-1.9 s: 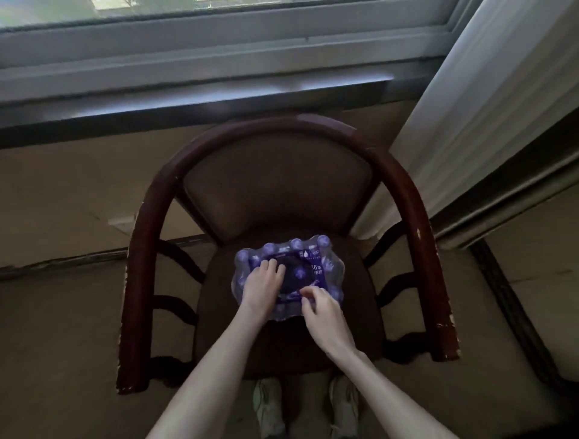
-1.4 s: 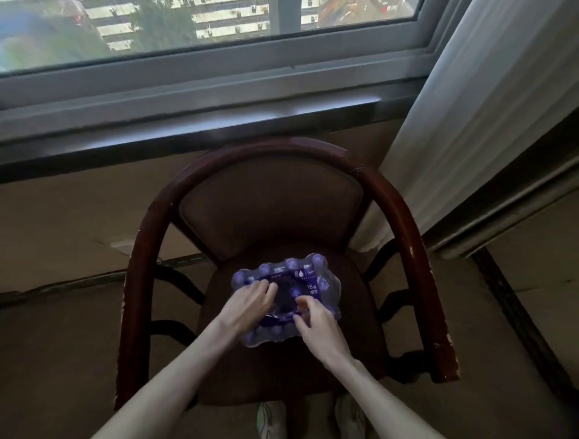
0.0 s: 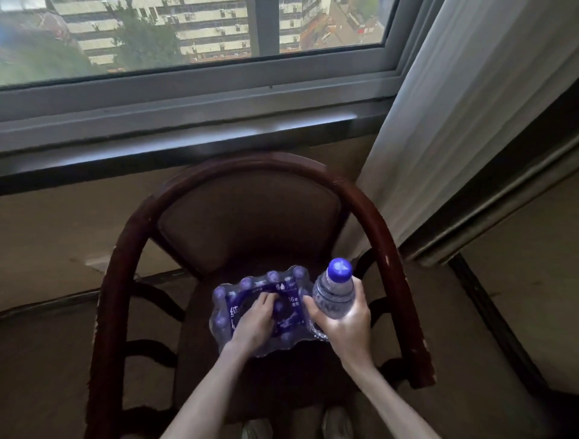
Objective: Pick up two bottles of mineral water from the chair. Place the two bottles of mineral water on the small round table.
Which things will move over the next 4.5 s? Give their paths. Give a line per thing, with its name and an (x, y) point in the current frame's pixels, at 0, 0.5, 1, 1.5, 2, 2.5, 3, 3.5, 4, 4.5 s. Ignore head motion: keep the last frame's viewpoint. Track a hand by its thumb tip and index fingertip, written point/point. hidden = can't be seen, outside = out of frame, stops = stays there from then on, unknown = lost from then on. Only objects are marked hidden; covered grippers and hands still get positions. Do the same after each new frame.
purple-capped water bottle: (331, 299) (331, 303) (328, 303) (325, 266) (59, 286) hidden hidden hidden hidden hidden
purple-capped water bottle: hidden (276, 309) (264, 306) (224, 280) outside hidden hidden hidden hidden hidden
left hand: (273, 314)/(278, 295) (282, 311)/(280, 293) (278, 292)/(269, 287) (215, 213)/(223, 220) outside unknown
right hand: (303, 301)/(329, 277) (305, 306)/(329, 283) (298, 304)/(326, 280) (286, 272)/(321, 249) outside/(42, 227) unknown

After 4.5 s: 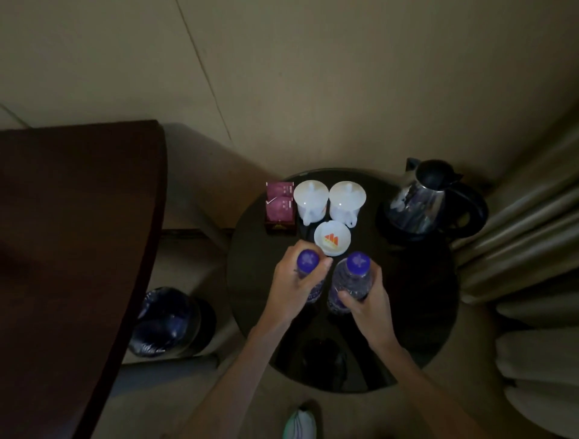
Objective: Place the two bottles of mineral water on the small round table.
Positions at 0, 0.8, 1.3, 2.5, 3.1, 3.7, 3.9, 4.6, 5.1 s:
purple-capped water bottle: (349, 283) (351, 289) (343, 286) (341, 257) (307, 30) (308, 129) (304, 135) (305, 126) (348, 48)
purple-capped water bottle: (310, 277) (309, 280) (307, 279) (305, 257) (262, 41) (277, 136) (279, 138) (277, 131) (292, 13)
left hand: (329, 261)/(324, 257) (322, 287)/(311, 250) (317, 292)/(311, 240) (322, 275)/(310, 236) (292, 85)/(277, 35) (288, 159)/(283, 133) (292, 161)/(287, 139) (291, 140)/(273, 119) outside
right hand: (333, 296)/(355, 259) (355, 296)/(348, 249) (338, 296)/(341, 252) (329, 270)/(333, 245) (299, 86)/(312, 51) (303, 155)/(308, 137) (301, 159)/(306, 144) (300, 151)/(315, 126) outside

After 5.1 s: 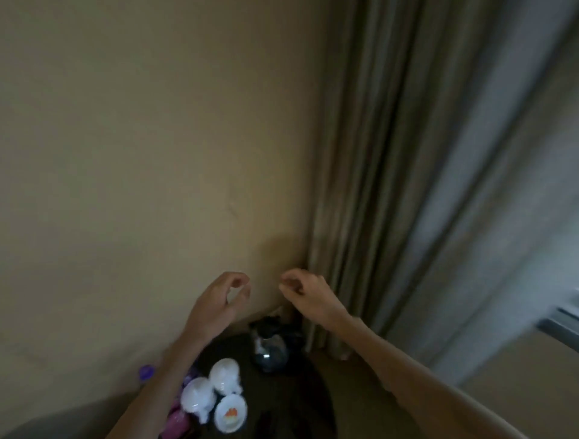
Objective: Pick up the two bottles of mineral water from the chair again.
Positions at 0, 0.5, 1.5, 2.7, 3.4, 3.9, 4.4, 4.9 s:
left hand: (248, 291)/(249, 284) outside unknown
right hand: (281, 288)/(281, 281) outside unknown

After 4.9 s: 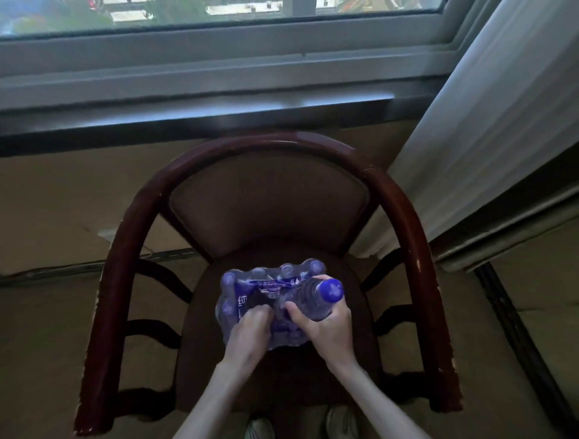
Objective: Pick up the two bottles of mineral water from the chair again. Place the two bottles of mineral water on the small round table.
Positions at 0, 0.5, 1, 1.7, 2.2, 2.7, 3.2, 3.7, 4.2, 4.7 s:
purple-capped water bottle: (308, 300) (310, 300) (351, 289) (154, 230) hidden hidden hidden hidden hidden outside
purple-capped water bottle: hidden hidden (287, 304) (43, 330) hidden hidden hidden hidden hidden outside
right hand: (286, 306)/(310, 281) (287, 304)/(312, 278) (322, 297)/(346, 274) (65, 269)/(146, 192) unknown

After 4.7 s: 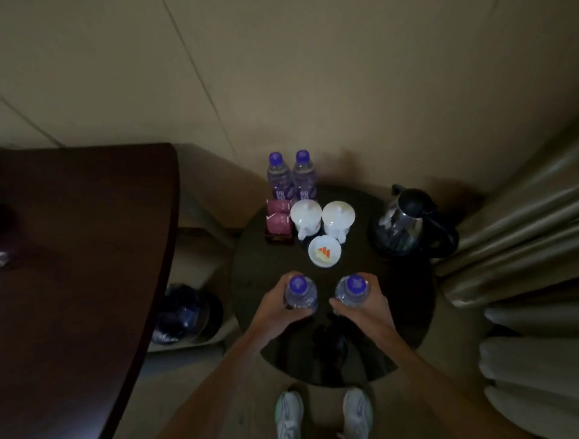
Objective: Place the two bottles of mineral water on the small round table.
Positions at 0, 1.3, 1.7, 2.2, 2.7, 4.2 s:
purple-capped water bottle: (349, 294) (337, 296) (334, 297) (330, 295) (335, 290) (357, 167)
purple-capped water bottle: (300, 295) (300, 292) (302, 290) (302, 289) (308, 285) (332, 169)
left hand: (311, 316)/(305, 281) (305, 290)/(306, 271) (303, 286)/(314, 266) (312, 290)/(313, 270) (319, 280)/(316, 267) (341, 167)/(336, 151)
right hand: (328, 305)/(349, 280) (341, 293)/(340, 269) (337, 295)/(338, 271) (331, 298)/(328, 274) (328, 290)/(333, 269) (355, 163)/(360, 157)

